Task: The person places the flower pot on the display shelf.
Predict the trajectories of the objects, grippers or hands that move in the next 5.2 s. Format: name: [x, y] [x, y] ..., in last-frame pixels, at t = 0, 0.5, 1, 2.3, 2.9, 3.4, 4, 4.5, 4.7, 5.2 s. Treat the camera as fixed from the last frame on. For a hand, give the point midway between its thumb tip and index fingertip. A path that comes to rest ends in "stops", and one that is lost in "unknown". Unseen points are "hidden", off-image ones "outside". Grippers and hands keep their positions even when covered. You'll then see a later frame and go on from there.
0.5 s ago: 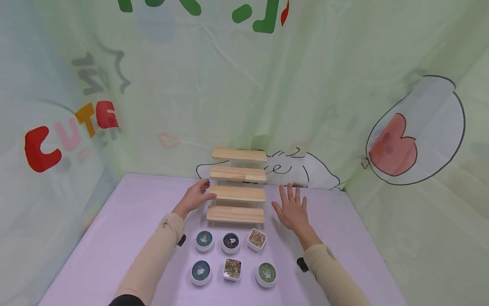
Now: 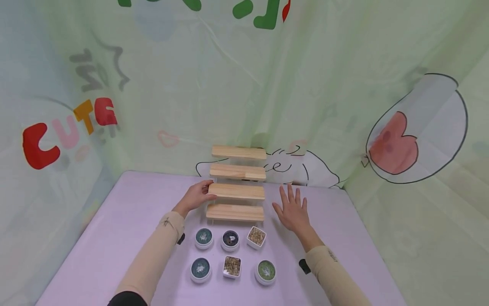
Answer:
square white pot with tan gravel: [256, 237] [256, 237] [256, 237] [256, 236] [255, 225] [253, 204] [249, 182] [247, 172] [245, 168] [240, 155]
right hand: [288, 195] [283, 204] [272, 228] [267, 235] [266, 225] [264, 203] [260, 181] [257, 170] [256, 167] [251, 152]

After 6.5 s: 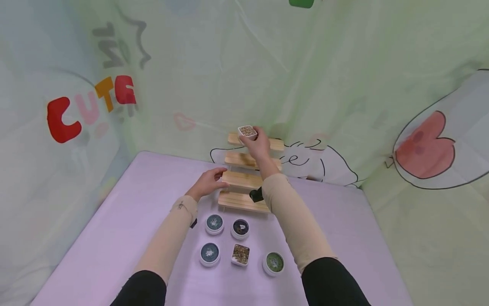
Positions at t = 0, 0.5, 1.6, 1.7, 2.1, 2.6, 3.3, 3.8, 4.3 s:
round white pot with green top: [274, 263] [274, 263] [274, 263] [274, 263] [274, 263] [274, 263] [275, 262] [275, 263] [276, 234]
right hand: [259, 131] [260, 130] [272, 173] [274, 178] [276, 204] [279, 242] [283, 259] [284, 262] [286, 234]

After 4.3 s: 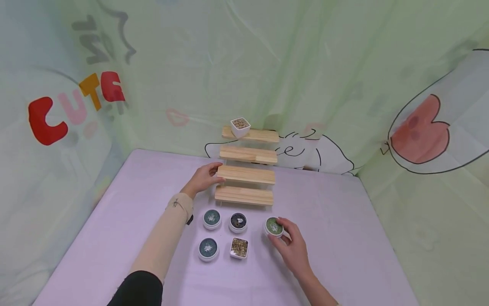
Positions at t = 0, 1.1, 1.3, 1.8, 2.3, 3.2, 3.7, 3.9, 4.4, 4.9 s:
round white pot with green top: [274, 227] [276, 156] [275, 150] [271, 134] [268, 133] stops
right hand: [284, 227] [286, 156] [285, 149] [281, 133] [278, 131] [278, 128] [272, 152] [272, 163] [263, 188] [252, 213]

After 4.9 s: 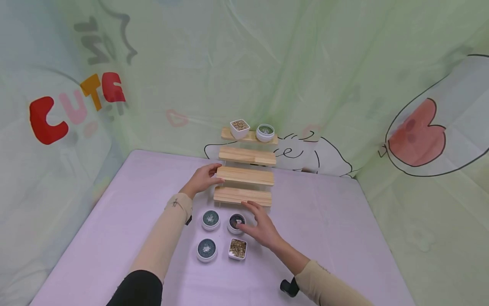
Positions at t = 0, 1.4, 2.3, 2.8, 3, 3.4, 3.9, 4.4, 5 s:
round white pot with black top: [236, 223] [237, 222] [245, 191] [247, 170] [246, 164] [244, 154] [240, 152] stops
right hand: [251, 213] [246, 221] [254, 190] [257, 167] [255, 161] [254, 151] [251, 149] stops

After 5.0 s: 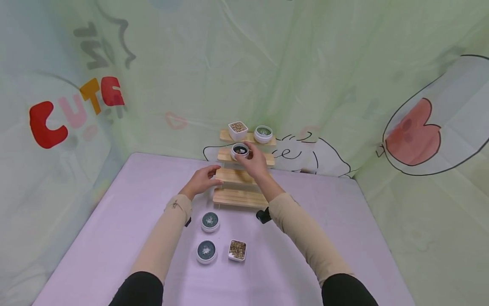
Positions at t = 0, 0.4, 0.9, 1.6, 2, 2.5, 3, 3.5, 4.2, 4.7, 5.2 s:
square white pot with brown gravel: [237, 251] [237, 251] [237, 251] [237, 251] [237, 251] [238, 250] [238, 250] [237, 250] [237, 246] [241, 236] [251, 210]
right hand: [251, 148] [254, 155] [253, 182] [249, 223] [249, 237] [249, 248] [249, 249] [250, 252] [250, 247] [253, 237] [263, 211]

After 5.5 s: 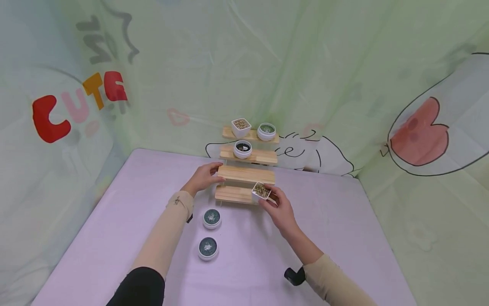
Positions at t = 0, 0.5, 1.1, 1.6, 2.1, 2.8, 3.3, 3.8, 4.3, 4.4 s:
square white pot with brown gravel: [261, 192] [268, 168] [267, 155] [264, 150] stops
right hand: [273, 192] [281, 167] [279, 154] [276, 149] [275, 149] [277, 151] [274, 165] [254, 180] [239, 197] [237, 199]

